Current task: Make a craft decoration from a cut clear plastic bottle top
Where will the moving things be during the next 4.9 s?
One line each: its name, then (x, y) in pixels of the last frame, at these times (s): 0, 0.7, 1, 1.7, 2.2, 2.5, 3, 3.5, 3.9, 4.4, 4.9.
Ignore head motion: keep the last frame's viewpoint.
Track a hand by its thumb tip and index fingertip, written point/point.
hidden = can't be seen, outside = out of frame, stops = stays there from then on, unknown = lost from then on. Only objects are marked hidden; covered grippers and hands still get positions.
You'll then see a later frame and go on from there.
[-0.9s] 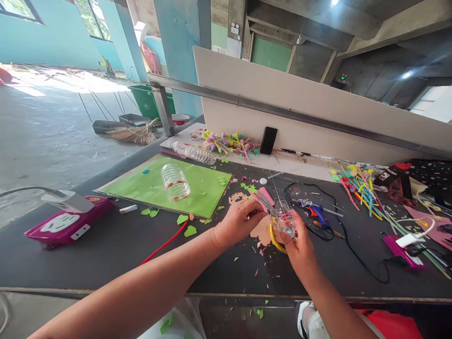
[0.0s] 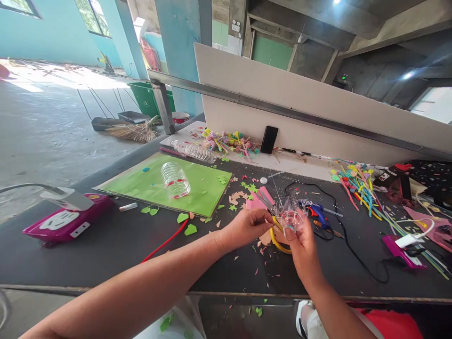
cut clear plastic bottle top: (290, 218) (286, 224) (283, 223) (285, 216) (283, 215) (287, 216) (289, 218) (287, 222) (288, 229) (288, 231) (285, 231)
left hand: (273, 227)/(272, 228) (274, 223)/(269, 224) (275, 219)/(266, 220) (273, 224)/(270, 221) (270, 212)/(267, 218) (272, 216)/(263, 221) (265, 205)/(264, 209) (270, 214)/(265, 217) (273, 222)/(271, 222) (275, 225)/(271, 220) (273, 217)/(268, 218)
right hand: (288, 228)/(297, 210) (291, 232)/(285, 212) (286, 230)/(283, 213) (285, 224)/(285, 208) (281, 225)/(285, 207) (284, 225)/(289, 206) (283, 229)/(291, 208) (284, 235)/(292, 212) (283, 240)/(293, 214) (281, 241)/(291, 216) (280, 241)/(289, 216)

